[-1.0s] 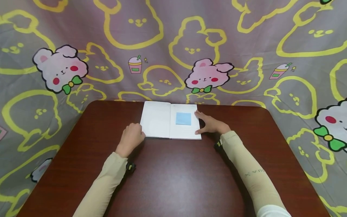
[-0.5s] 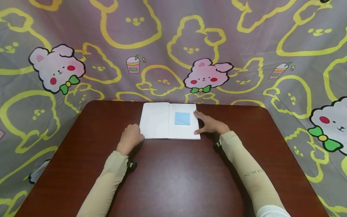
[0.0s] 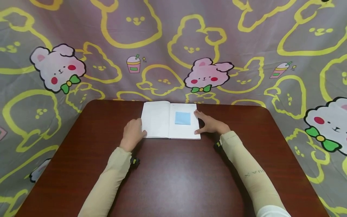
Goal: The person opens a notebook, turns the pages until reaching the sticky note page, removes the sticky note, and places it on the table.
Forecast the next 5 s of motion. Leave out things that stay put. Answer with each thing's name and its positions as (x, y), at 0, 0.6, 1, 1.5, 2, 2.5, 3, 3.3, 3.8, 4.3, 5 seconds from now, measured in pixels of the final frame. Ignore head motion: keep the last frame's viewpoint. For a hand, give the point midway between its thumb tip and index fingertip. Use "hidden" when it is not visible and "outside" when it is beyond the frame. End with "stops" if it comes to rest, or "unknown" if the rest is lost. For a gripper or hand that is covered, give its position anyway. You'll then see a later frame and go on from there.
left hand: (142, 130) (170, 115) (168, 116) unknown

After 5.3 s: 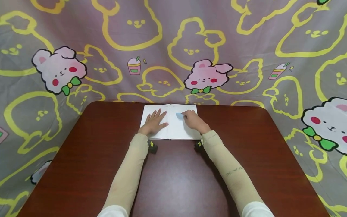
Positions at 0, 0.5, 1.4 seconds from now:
blue sticky note: (182, 117) (185, 113) (206, 114)
right hand: (181, 116) (188, 115) (206, 117)

